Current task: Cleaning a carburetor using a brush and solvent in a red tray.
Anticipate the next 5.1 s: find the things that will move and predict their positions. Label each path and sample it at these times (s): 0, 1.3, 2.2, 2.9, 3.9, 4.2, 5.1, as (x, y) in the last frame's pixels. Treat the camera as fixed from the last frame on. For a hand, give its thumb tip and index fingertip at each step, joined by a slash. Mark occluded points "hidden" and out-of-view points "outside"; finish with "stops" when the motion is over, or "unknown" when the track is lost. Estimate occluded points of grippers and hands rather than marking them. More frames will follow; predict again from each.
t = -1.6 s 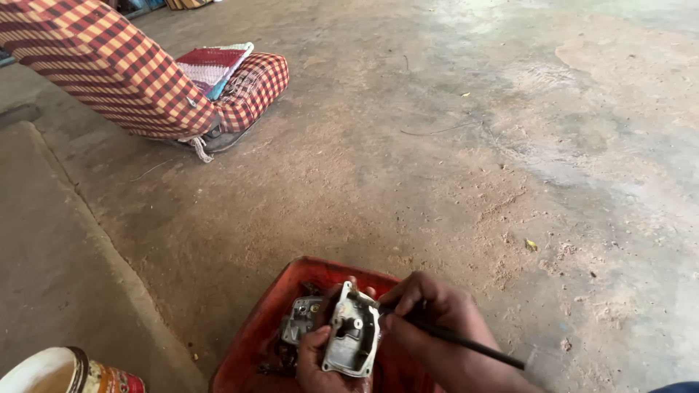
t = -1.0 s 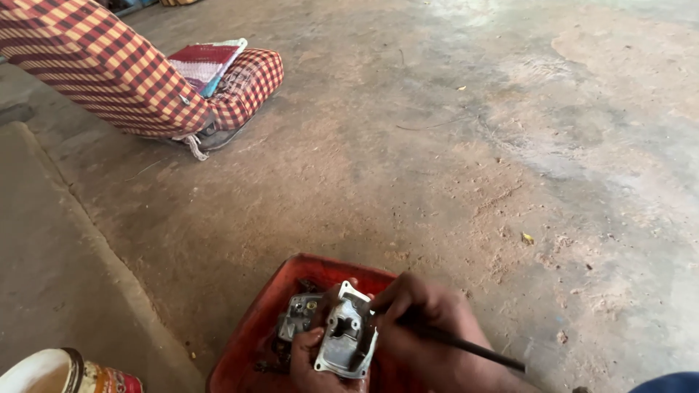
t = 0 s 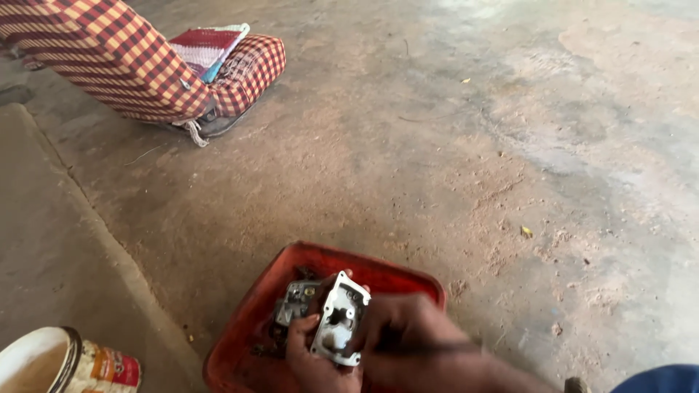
metal carburetor float bowl: (341, 319) (312, 282) (314, 288) (320, 293) (307, 284) (318, 295) (325, 299)
thin black-handled brush: (421, 349) hidden (407, 307) (411, 303) (399, 298) (437, 269) (419, 290)
left hand: (313, 315)/(330, 283) (287, 249)/(324, 240) (288, 250)/(324, 248) (291, 252)/(329, 255) (287, 258)/(311, 245) (310, 264)/(310, 250) (331, 258)/(332, 268)
right hand: (364, 358)/(368, 357) (364, 297)/(366, 307) (355, 303)/(370, 301) (355, 294)/(365, 296) (354, 300)/(364, 290) (388, 263)/(390, 253) (374, 301)/(373, 294)

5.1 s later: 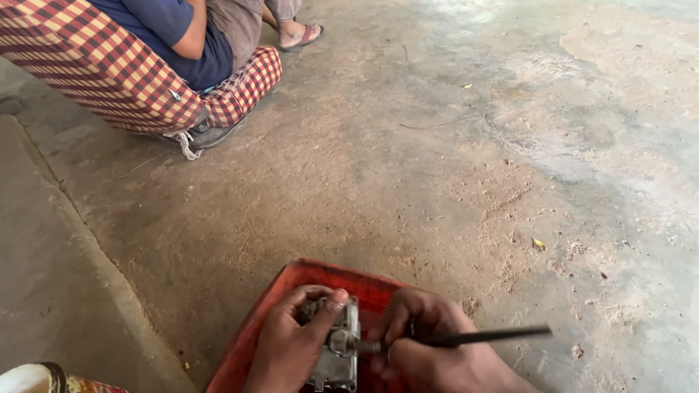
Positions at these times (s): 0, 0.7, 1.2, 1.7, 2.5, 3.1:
metal carburetor float bowl: (335, 342) (341, 319) (345, 317) (347, 320) (341, 316) (353, 315)
thin black-handled brush: (450, 340) (440, 357) (454, 336) (432, 370) (442, 347) (462, 326)
left hand: (343, 294)/(342, 303) (330, 296)/(337, 301) (318, 294)/(326, 295) (313, 301)/(330, 301) (330, 309)/(338, 316) (346, 308)/(344, 309)
right hand: (397, 351)/(396, 343) (379, 338)/(390, 335) (378, 316)/(390, 319) (381, 364)/(391, 351) (385, 361)/(397, 352) (389, 323)/(404, 323)

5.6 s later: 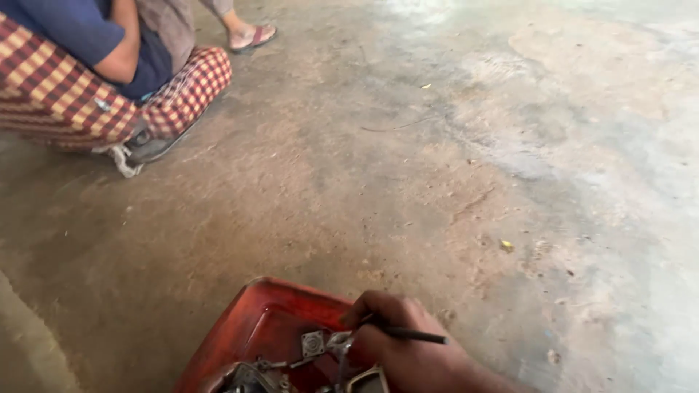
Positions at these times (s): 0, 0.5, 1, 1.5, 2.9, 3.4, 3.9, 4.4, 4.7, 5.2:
thin black-handled brush: (395, 332) (386, 296) (351, 306) (306, 362) hidden hidden hidden hidden hidden hidden
right hand: (363, 335)/(355, 336) (329, 292)/(331, 297) (319, 311)/(314, 307) (290, 364)/(276, 355) outside outside outside outside outside outside

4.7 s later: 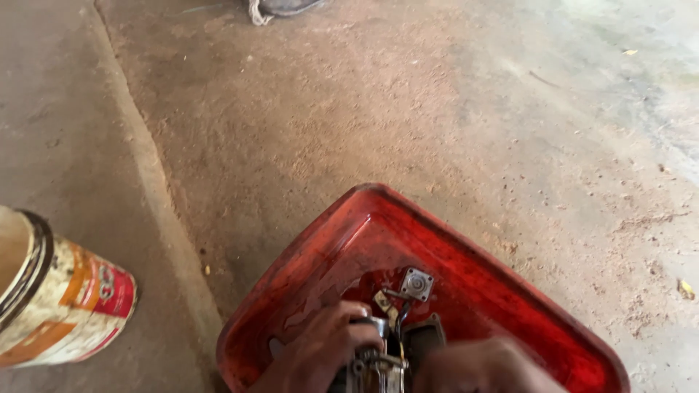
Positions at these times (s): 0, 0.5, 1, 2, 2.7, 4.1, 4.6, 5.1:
metal carburetor body: (377, 366) (382, 366) (384, 371) (379, 367) (379, 366) (374, 363) (343, 334) (359, 349)
left hand: (380, 380)/(376, 334) (381, 372)/(381, 338) (377, 372)/(379, 340) (378, 376)/(378, 343) (380, 377)/(376, 340) (376, 378)/(370, 330) (371, 353)/(337, 290) (367, 366)/(354, 305)
right hand: (433, 389)/(458, 392) (444, 385)/outside (426, 383)/(440, 390) (426, 392)/(450, 387) (436, 392)/(452, 392) unknown

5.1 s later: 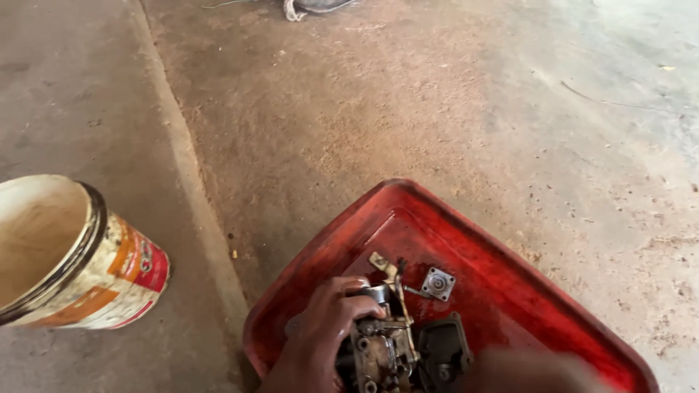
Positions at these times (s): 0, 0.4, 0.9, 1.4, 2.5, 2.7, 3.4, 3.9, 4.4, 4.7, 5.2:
thin black-handled brush: hidden (471, 389) (469, 390) hidden hidden outside outside outside (563, 388) outside outside
metal carburetor body: (378, 347) (375, 351) (370, 355) (381, 364) (376, 361) (384, 361) stops
left hand: (386, 364)/(374, 304) (383, 374)/(371, 312) (369, 375)/(368, 319) (379, 361)/(378, 331) (371, 389)/(373, 327) (382, 383)/(382, 330) (378, 372)/(376, 327) (378, 377)/(380, 325) (377, 363)/(378, 328) (382, 372)/(379, 325) (382, 368)/(377, 324)
right hand: (692, 358)/(686, 367) outside/(462, 392) (447, 392)/(451, 392) (438, 380)/outside (444, 375)/outside outside (445, 380)/(472, 387) (449, 387)/(476, 391) (460, 367)/(482, 375) outside (440, 390)/outside

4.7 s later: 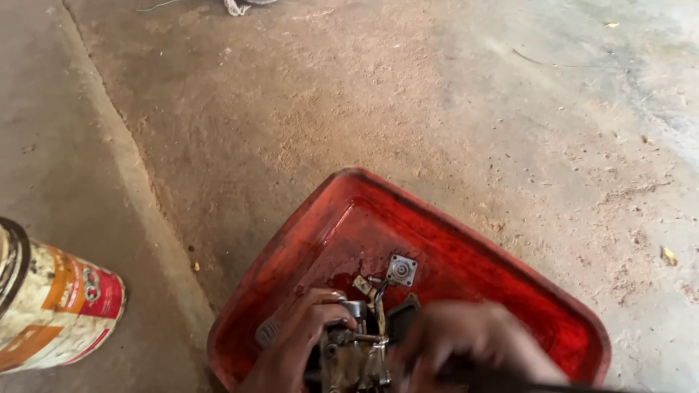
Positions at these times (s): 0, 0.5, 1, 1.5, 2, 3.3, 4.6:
thin black-handled brush: (508, 382) (482, 388) (508, 390) (539, 392) outside (557, 387) hidden
metal carburetor body: (353, 355) (353, 356) (351, 354) (353, 359) (350, 362) (363, 363) (331, 321)
left hand: (349, 368)/(347, 320) (351, 364)/(347, 319) (350, 371)/(347, 316) (353, 377)/(347, 324) (343, 386)/(345, 329) (366, 387)/(357, 323) (364, 352)/(329, 294)
right hand: (416, 381)/(437, 381) (400, 379)/(420, 392) (404, 352)/(413, 377) outside outside (452, 391)/outside (648, 319)/(652, 316)

